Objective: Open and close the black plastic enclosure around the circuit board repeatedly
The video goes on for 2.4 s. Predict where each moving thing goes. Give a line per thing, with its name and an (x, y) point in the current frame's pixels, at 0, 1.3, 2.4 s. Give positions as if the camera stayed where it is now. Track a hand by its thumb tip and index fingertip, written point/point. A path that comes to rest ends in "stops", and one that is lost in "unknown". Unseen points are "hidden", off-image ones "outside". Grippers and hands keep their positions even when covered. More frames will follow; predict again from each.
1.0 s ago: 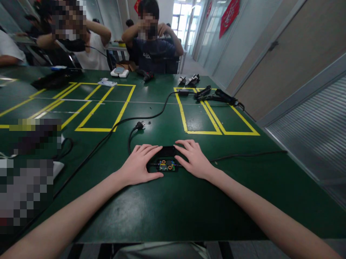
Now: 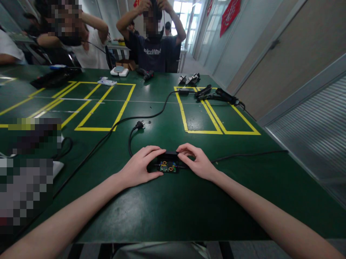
black plastic enclosure lid: (170, 157) (168, 166) (168, 161)
left hand: (160, 172)/(166, 152) (165, 172)/(168, 164) (167, 168)/(167, 158)
right hand: (177, 155)/(176, 155) (170, 174)/(170, 166) (173, 170)/(166, 160)

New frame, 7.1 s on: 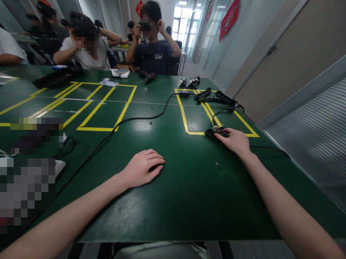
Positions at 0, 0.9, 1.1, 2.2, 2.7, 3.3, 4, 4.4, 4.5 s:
black plastic enclosure lid: hidden (175, 161) (173, 159) (169, 153) (170, 153) (170, 149) stops
black plastic enclosure base: (212, 135) (175, 184) (173, 185) (171, 176) (172, 175) stops
green circuit board with power cord: (220, 132) (180, 171) (179, 173) (172, 165) (171, 164) (170, 158) (172, 161) (173, 170) (174, 171)
left hand: (162, 166)/(165, 165) (167, 182)/(170, 162) (165, 181)/(169, 162) (162, 173)/(165, 162) (162, 166)/(165, 161) (160, 158)/(162, 154) (161, 161)/(162, 160) (160, 168)/(163, 167) (159, 169)/(163, 168)
right hand: (210, 135)/(215, 134) (183, 176)/(182, 170) (180, 180)/(181, 174) (176, 175)/(175, 156) (176, 169)/(174, 160) (180, 158)/(181, 157) (184, 156)/(189, 165) (185, 162)/(194, 171) (185, 163)/(194, 172)

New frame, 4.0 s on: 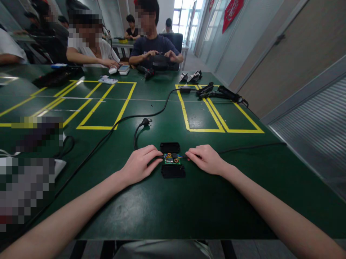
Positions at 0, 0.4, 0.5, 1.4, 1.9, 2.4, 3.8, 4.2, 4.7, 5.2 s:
black plastic enclosure lid: (170, 147) (170, 147) (170, 147) (170, 147) (170, 147) (170, 147) (173, 151) (173, 152) (173, 154) (171, 161)
green circuit board with power cord: (172, 159) (174, 168) (174, 169) (172, 163) (172, 163) (172, 163) (173, 164) (173, 164) (173, 164) hidden
left hand: (162, 159)/(163, 158) (160, 166)/(163, 165) (159, 167)/(163, 167) (160, 162)/(163, 162) (162, 162)/(163, 163) (163, 162)/(163, 166) (162, 169)/(169, 145) (163, 169)/(167, 149) (162, 169)/(167, 153) (163, 169)/(168, 160)
right hand: (185, 154)/(190, 162) (186, 160)/(196, 169) (186, 161)/(196, 170) (183, 159)/(184, 163) (182, 159)/(186, 165) (182, 159)/(186, 165) (182, 155)/(179, 148) (183, 155)/(179, 148) (182, 156)/(179, 151) (181, 168)/(180, 164)

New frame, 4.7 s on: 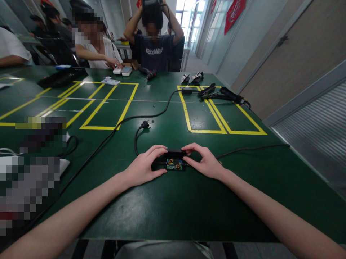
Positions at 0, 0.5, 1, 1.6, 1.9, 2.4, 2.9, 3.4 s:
black plastic enclosure lid: (175, 155) (173, 162) (174, 164) (174, 165) (175, 165) (175, 166) (172, 165) (171, 163)
left hand: (164, 170)/(168, 154) (164, 170)/(170, 161) (165, 170)/(168, 164) (170, 172)/(173, 163) (171, 172)/(173, 162) (176, 176)/(175, 163) (175, 173)/(169, 165) (173, 172)/(167, 166)
right hand: (184, 157)/(181, 152) (182, 169)/(182, 165) (182, 174)/(181, 168) (179, 173)/(175, 164) (178, 172)/(178, 166) (179, 173)/(175, 165) (180, 172)/(173, 164) (176, 172)/(171, 160)

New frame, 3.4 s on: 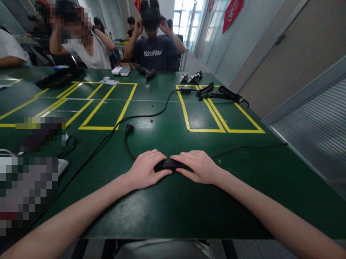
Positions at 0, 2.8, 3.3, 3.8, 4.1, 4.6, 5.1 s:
black plastic enclosure lid: (170, 162) hidden hidden hidden (184, 142) (172, 156) (171, 153)
black plastic enclosure base: (170, 168) (244, 131) (243, 131) (224, 131) (185, 157) (175, 183) (176, 181)
green circuit board with power cord: hidden (250, 127) (253, 126) (233, 129) (188, 150) (178, 168) (178, 168)
left hand: (172, 171)/(166, 165) (166, 171)/(175, 166) (166, 171)/(173, 167) (166, 171)/(173, 167) (165, 168)/(173, 161) (170, 175)/(171, 160) (170, 184)/(170, 156)
right hand: (175, 171)/(170, 160) (245, 127)/(247, 125) (248, 126)/(255, 120) (223, 131)/(226, 127) (187, 154)/(184, 146) (178, 173)/(171, 164) (176, 174)/(172, 162)

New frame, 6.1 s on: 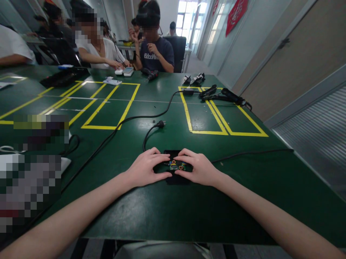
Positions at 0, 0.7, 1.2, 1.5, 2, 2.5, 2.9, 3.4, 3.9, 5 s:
black plastic enclosure lid: (172, 153) (176, 149) (176, 150) (176, 150) (176, 150) (176, 150) (176, 150) (175, 156) (173, 161) (175, 164)
black plastic enclosure base: (176, 179) (177, 174) (177, 174) (177, 174) (175, 169) stops
green circuit board with power cord: (177, 166) (176, 159) (178, 168) (178, 171) (176, 165) (175, 165) (175, 166) (175, 166) (175, 166) hidden
left hand: (170, 174)/(171, 160) (165, 159)/(168, 157) (163, 167)/(167, 166) (165, 171)/(167, 171) (165, 162)/(167, 163) (165, 163)/(167, 161) (164, 162)/(170, 154) (165, 162)/(168, 161) (164, 162)/(163, 163) (167, 172)/(169, 166)
right hand: (175, 171)/(172, 162) (180, 158)/(180, 152) (188, 162)/(194, 171) (186, 165)/(192, 172) (184, 163)/(187, 168) (184, 162)/(188, 168) (183, 159)/(186, 160) (183, 156)/(182, 154) (183, 168)/(182, 163) (182, 174)/(182, 168)

